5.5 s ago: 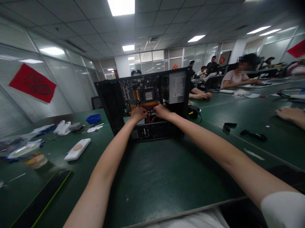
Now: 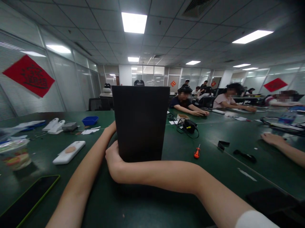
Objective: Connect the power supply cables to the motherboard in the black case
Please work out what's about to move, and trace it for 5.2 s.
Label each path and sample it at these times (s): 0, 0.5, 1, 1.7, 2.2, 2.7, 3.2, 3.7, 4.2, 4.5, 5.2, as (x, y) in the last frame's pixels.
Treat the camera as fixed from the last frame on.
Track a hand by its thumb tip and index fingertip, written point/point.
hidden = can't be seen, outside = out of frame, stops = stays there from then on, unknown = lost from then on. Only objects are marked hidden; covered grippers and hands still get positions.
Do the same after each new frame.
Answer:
black computer case: hidden (146, 123) (148, 121) (148, 120) (147, 119) (149, 118) stops

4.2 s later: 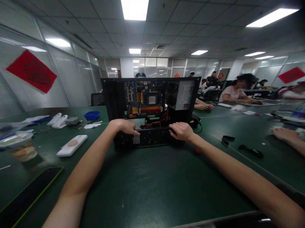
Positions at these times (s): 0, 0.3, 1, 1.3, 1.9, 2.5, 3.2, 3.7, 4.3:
multicolored power supply cable bundle: (158, 123) (158, 123) (158, 123) (153, 124) (156, 118) (162, 128) stops
left hand: (140, 135)/(132, 134) (138, 135)/(128, 135) (137, 129)/(140, 124) (142, 131)/(144, 130) (150, 118)/(149, 118) (159, 134)/(164, 126) (153, 131)/(160, 116) (152, 134)/(161, 117) (154, 134)/(160, 120)
right hand: (170, 130)/(169, 127) (169, 129)/(169, 128) (170, 131)/(169, 129) (170, 131)/(169, 129) (168, 131)/(168, 127) (164, 134)/(164, 135) stops

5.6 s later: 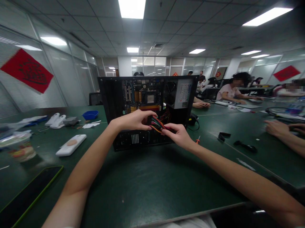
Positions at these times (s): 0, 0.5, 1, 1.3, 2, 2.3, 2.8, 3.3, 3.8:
multicolored power supply cable bundle: (157, 124) (158, 123) (157, 123) (154, 123) (157, 122) (152, 120) stops
left hand: (152, 130)/(158, 118) (154, 127)/(160, 114) (152, 126)/(155, 114) (148, 125)/(146, 116) (149, 119)/(150, 112) (146, 114)/(146, 114) (146, 117)/(148, 118) stops
right hand: (162, 131)/(160, 131) (160, 132)/(157, 133) (161, 131)/(157, 129) (272, 84)/(302, 67) (153, 115)/(149, 114) (150, 113)/(147, 112) (155, 118)/(154, 117) (154, 120)/(153, 119) (153, 120)/(152, 119)

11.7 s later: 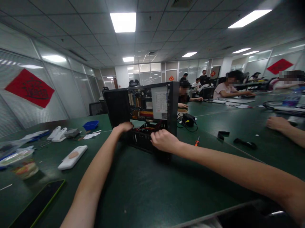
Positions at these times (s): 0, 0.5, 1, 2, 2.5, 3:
multicolored power supply cable bundle: (148, 126) (148, 126) (149, 124) (154, 115) stops
right hand: (152, 140)/(154, 136) (163, 129)/(168, 128) (164, 131)/(170, 130) (153, 113)/(157, 116) (156, 119)/(159, 122) (156, 118)/(158, 123)

